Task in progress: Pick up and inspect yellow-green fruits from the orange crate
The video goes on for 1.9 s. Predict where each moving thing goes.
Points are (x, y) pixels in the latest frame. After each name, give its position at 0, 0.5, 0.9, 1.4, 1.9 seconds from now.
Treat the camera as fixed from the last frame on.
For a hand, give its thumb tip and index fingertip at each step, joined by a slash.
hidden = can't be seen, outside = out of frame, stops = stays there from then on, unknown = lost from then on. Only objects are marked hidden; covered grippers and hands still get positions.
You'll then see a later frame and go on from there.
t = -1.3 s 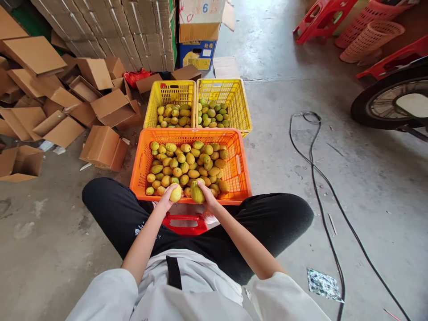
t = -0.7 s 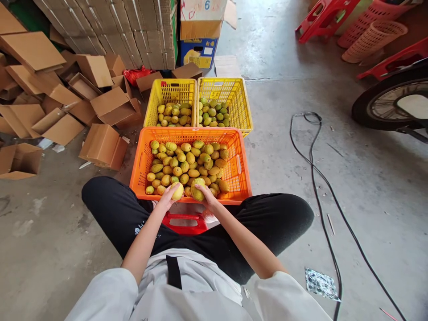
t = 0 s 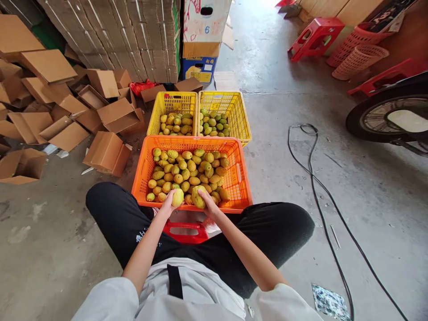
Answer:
right hand: (197, 190)/(197, 188) (200, 188)/(197, 191) (194, 193)/(197, 191) (208, 184)/(203, 187) (201, 186)/(200, 188)

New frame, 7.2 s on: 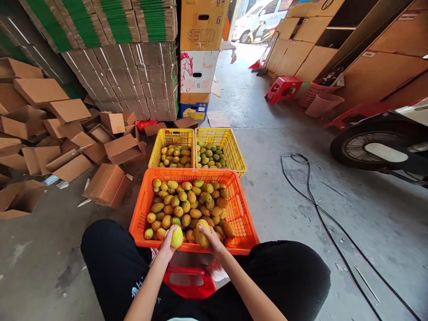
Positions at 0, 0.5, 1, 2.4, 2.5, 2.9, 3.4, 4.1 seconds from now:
right hand: (199, 225)/(201, 225) (203, 224)/(200, 225) (205, 222)/(202, 225) (205, 222)/(201, 226) (202, 222)/(199, 225) (200, 224)/(199, 227) (208, 221)/(204, 225) (200, 223)/(198, 223)

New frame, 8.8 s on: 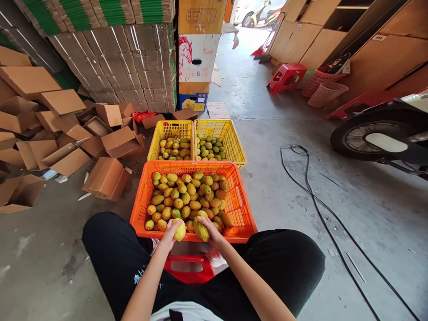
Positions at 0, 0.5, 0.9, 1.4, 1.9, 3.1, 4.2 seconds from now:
left hand: (185, 219)/(178, 221) (179, 215)/(177, 219) (175, 214)/(179, 217) (179, 217)/(178, 219) (172, 217)/(178, 218) (174, 217)/(180, 219) (177, 217)/(178, 219)

